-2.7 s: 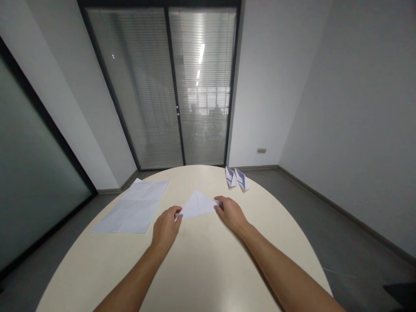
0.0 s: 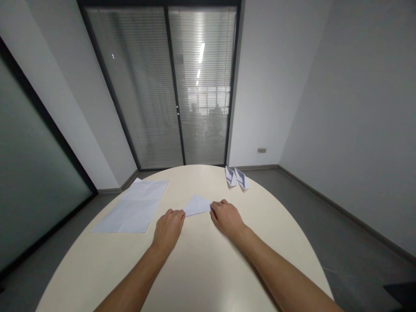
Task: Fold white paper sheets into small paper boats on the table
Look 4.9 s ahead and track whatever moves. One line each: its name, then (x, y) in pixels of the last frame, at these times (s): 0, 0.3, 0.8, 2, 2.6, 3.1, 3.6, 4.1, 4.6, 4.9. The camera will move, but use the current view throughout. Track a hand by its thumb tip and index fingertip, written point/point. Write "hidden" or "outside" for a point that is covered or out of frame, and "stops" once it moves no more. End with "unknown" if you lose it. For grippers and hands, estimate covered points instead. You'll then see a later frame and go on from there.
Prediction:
folded white paper: (198, 206) (197, 206) (197, 206) (199, 208) (198, 209) (198, 212) (199, 208) (198, 212) (202, 221) (202, 222)
left hand: (183, 216)/(184, 217) (182, 216)/(182, 218) (182, 215)/(182, 218) (182, 216)/(184, 216) (184, 214)/(185, 210) (188, 215)/(185, 202) (186, 219)/(192, 206) (192, 222)/(198, 217) (197, 230)/(201, 224) (196, 230)/(200, 222)
right hand: (212, 211)/(213, 213) (211, 209)/(213, 213) (213, 209)/(210, 206) (219, 204)/(211, 201) (217, 203)/(205, 198) (208, 209)/(197, 205) (203, 222)/(191, 214) (203, 223)/(195, 212) (202, 235)/(198, 209) (202, 230)/(198, 209)

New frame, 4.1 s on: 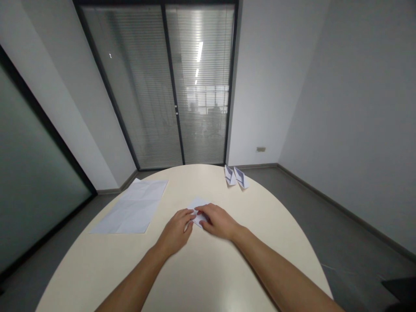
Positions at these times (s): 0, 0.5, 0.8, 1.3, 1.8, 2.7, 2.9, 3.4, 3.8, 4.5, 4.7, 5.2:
folded white paper: (198, 211) (202, 220) (202, 221) (201, 221) (199, 218) (198, 214) (198, 214) (198, 215) (197, 217) stops
left hand: (191, 222)/(197, 216) (196, 229)/(200, 223) (196, 229)/(199, 221) (195, 229)/(199, 221) (193, 224)/(195, 218) (191, 223)/(197, 219) (190, 225)/(197, 219) (192, 221)/(196, 220) (189, 217)/(192, 219) (186, 214)/(189, 211) stops
right hand: (202, 222)/(195, 211) (201, 234)/(197, 208) (201, 229)/(198, 209) (203, 223)/(200, 207) (205, 218)/(200, 211) (200, 229)/(198, 223) (200, 225)/(198, 225) (202, 223)/(199, 222) (203, 218)/(201, 219) (206, 211)/(200, 205) (207, 211)/(201, 208) (208, 213)/(199, 210)

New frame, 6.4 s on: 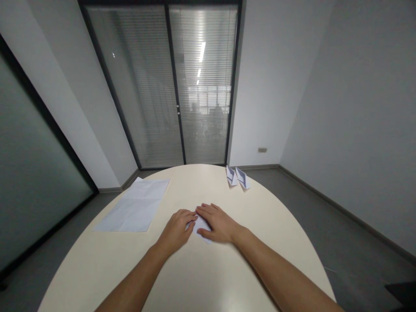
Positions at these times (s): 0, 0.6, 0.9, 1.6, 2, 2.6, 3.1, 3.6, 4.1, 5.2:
folded white paper: (200, 224) (199, 221) (201, 218) (200, 219) (204, 219) (203, 232) (199, 210) stops
left hand: (193, 222)/(199, 219) (191, 219)/(197, 212) (191, 221)/(196, 214) (194, 227)/(196, 217) (195, 227)/(198, 219) (195, 219)/(197, 219) (186, 211)/(187, 212) (187, 218)/(192, 215) (189, 220)/(190, 219) (188, 222)/(196, 219)
right hand: (199, 232)/(195, 210) (198, 235)/(196, 209) (204, 222)/(204, 205) (213, 209)/(211, 208) (212, 207)/(210, 202) (203, 215)/(200, 203) (205, 217)/(203, 200) (215, 216)/(203, 215) (211, 216)/(204, 215) (209, 216)/(200, 213)

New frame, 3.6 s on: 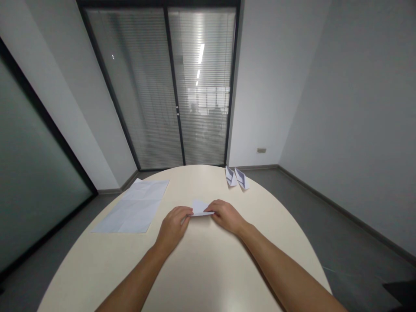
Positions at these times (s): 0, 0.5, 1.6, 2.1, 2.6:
folded white paper: (200, 210) (199, 210) (199, 211) (199, 219) (201, 216)
left hand: (188, 216)/(193, 213) (189, 218)/(191, 217) (188, 220)/(197, 217) (191, 224)/(202, 216) (196, 224)/(200, 212)
right hand: (215, 215)/(204, 213) (211, 214)/(205, 214) (209, 214)/(200, 211) (207, 223)/(200, 222) (208, 217)/(203, 215)

